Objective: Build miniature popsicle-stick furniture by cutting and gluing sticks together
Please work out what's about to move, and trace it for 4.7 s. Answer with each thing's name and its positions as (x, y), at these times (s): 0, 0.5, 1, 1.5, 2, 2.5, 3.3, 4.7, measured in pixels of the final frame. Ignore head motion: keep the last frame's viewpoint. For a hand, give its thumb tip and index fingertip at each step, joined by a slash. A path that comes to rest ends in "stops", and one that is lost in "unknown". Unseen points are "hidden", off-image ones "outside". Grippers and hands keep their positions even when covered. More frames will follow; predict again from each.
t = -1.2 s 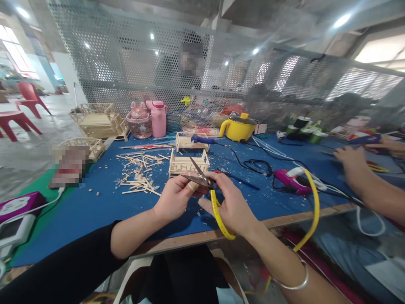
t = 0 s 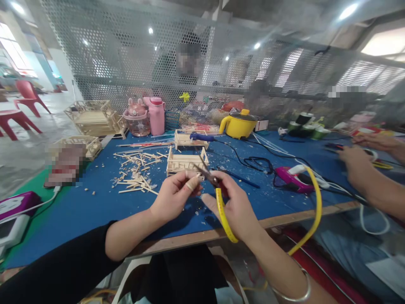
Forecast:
scissors with yellow and red handles: (217, 187) (228, 177) (227, 176) (253, 171) (209, 190) (210, 194) (213, 196) (228, 179)
short thin wooden stick: (199, 176) (203, 181) (198, 177) (192, 177) (196, 182) (197, 185) (200, 189) (202, 181)
left hand: (200, 178)/(198, 187) (206, 190)/(209, 181) (202, 176)/(200, 186) (196, 176)/(193, 185) (204, 178)/(199, 187) (204, 181)/(203, 189) (208, 188)/(203, 198) (202, 183)/(201, 196)
right hand: (202, 193)/(207, 176) (205, 177)/(210, 169) (205, 177)/(212, 169) (240, 178)/(249, 169) (197, 203)/(202, 182) (197, 203)/(200, 185) (213, 204)/(205, 187) (204, 182)/(212, 170)

